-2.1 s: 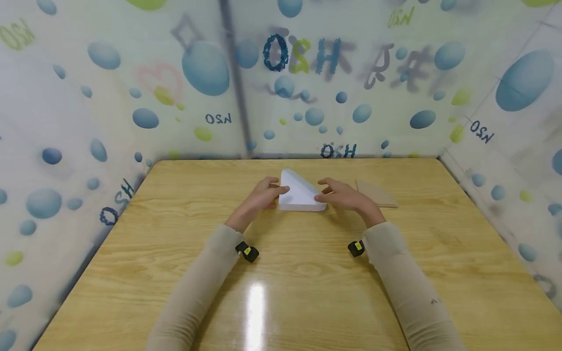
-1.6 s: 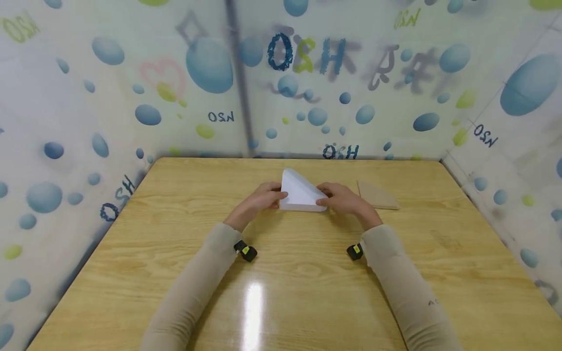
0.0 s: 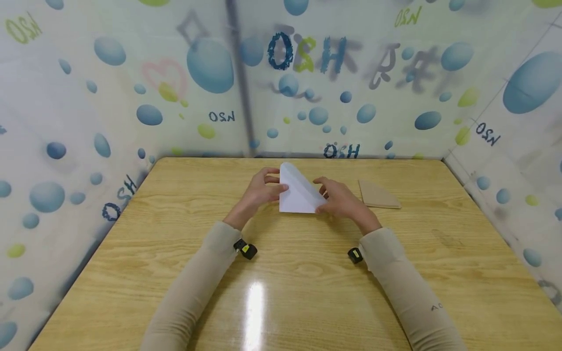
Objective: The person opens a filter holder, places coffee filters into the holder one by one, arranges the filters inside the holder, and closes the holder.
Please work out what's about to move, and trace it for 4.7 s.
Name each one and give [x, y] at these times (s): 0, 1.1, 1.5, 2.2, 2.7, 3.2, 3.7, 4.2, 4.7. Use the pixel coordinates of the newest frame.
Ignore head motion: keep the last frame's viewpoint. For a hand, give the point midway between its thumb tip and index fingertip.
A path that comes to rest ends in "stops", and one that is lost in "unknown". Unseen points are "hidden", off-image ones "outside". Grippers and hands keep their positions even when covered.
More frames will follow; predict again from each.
left hand: [280, 178] [280, 188] [286, 194] [286, 197] [287, 200] stops
right hand: [310, 196] [306, 196] [306, 199] [305, 200] [303, 201] [295, 195] [296, 195] [299, 193] [300, 191]

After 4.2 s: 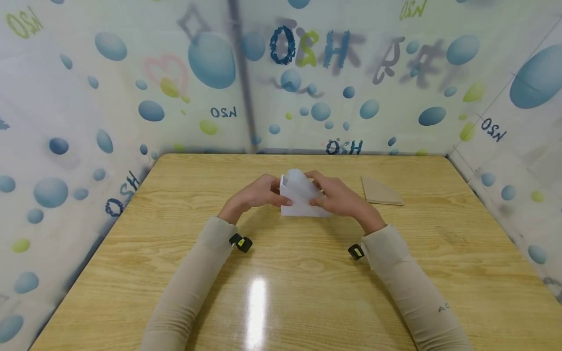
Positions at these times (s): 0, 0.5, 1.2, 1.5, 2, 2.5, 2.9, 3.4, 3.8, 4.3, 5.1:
right hand: [301, 189] [302, 188] [304, 186] [304, 185] [307, 182] [311, 181] [314, 179] [316, 176] [320, 173] [323, 172] [326, 172]

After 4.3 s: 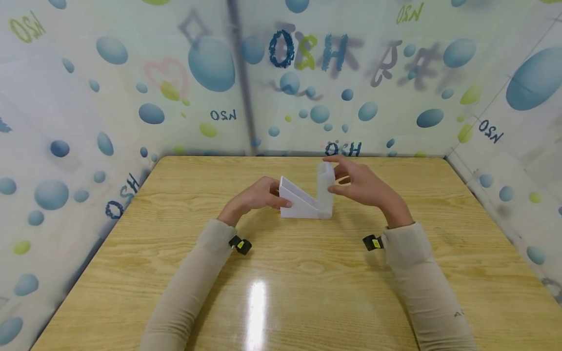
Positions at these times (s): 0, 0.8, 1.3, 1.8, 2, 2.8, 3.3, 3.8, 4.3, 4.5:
right hand: [322, 174] [325, 174] [329, 173] [331, 173] [333, 173] [340, 176] [345, 179] [350, 182] [353, 186] [353, 186]

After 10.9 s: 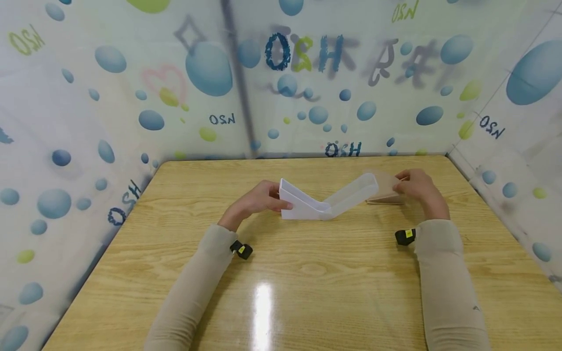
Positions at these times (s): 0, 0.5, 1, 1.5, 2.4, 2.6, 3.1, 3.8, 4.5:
brown paper coffee filter: [384, 186] [382, 168] [378, 160] [381, 141] [369, 139] [369, 140] [358, 145] [351, 150] [342, 156]
right hand: [392, 182] [395, 172] [393, 165] [394, 152] [382, 150] [381, 150] [373, 155] [365, 160] [355, 164]

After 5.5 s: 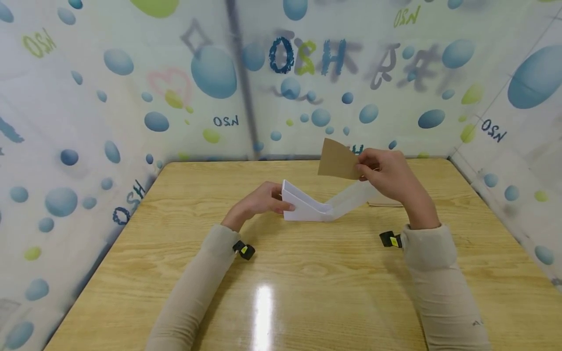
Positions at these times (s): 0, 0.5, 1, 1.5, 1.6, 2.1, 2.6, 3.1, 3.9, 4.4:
brown paper coffee filter: [337, 161] [336, 161] [336, 161] [331, 164] [330, 165] [325, 170] [321, 174] [316, 178] [311, 183] [306, 187]
right hand: [351, 168] [350, 168] [348, 168] [344, 171] [343, 172] [338, 176] [334, 180] [329, 183] [322, 188] [317, 192]

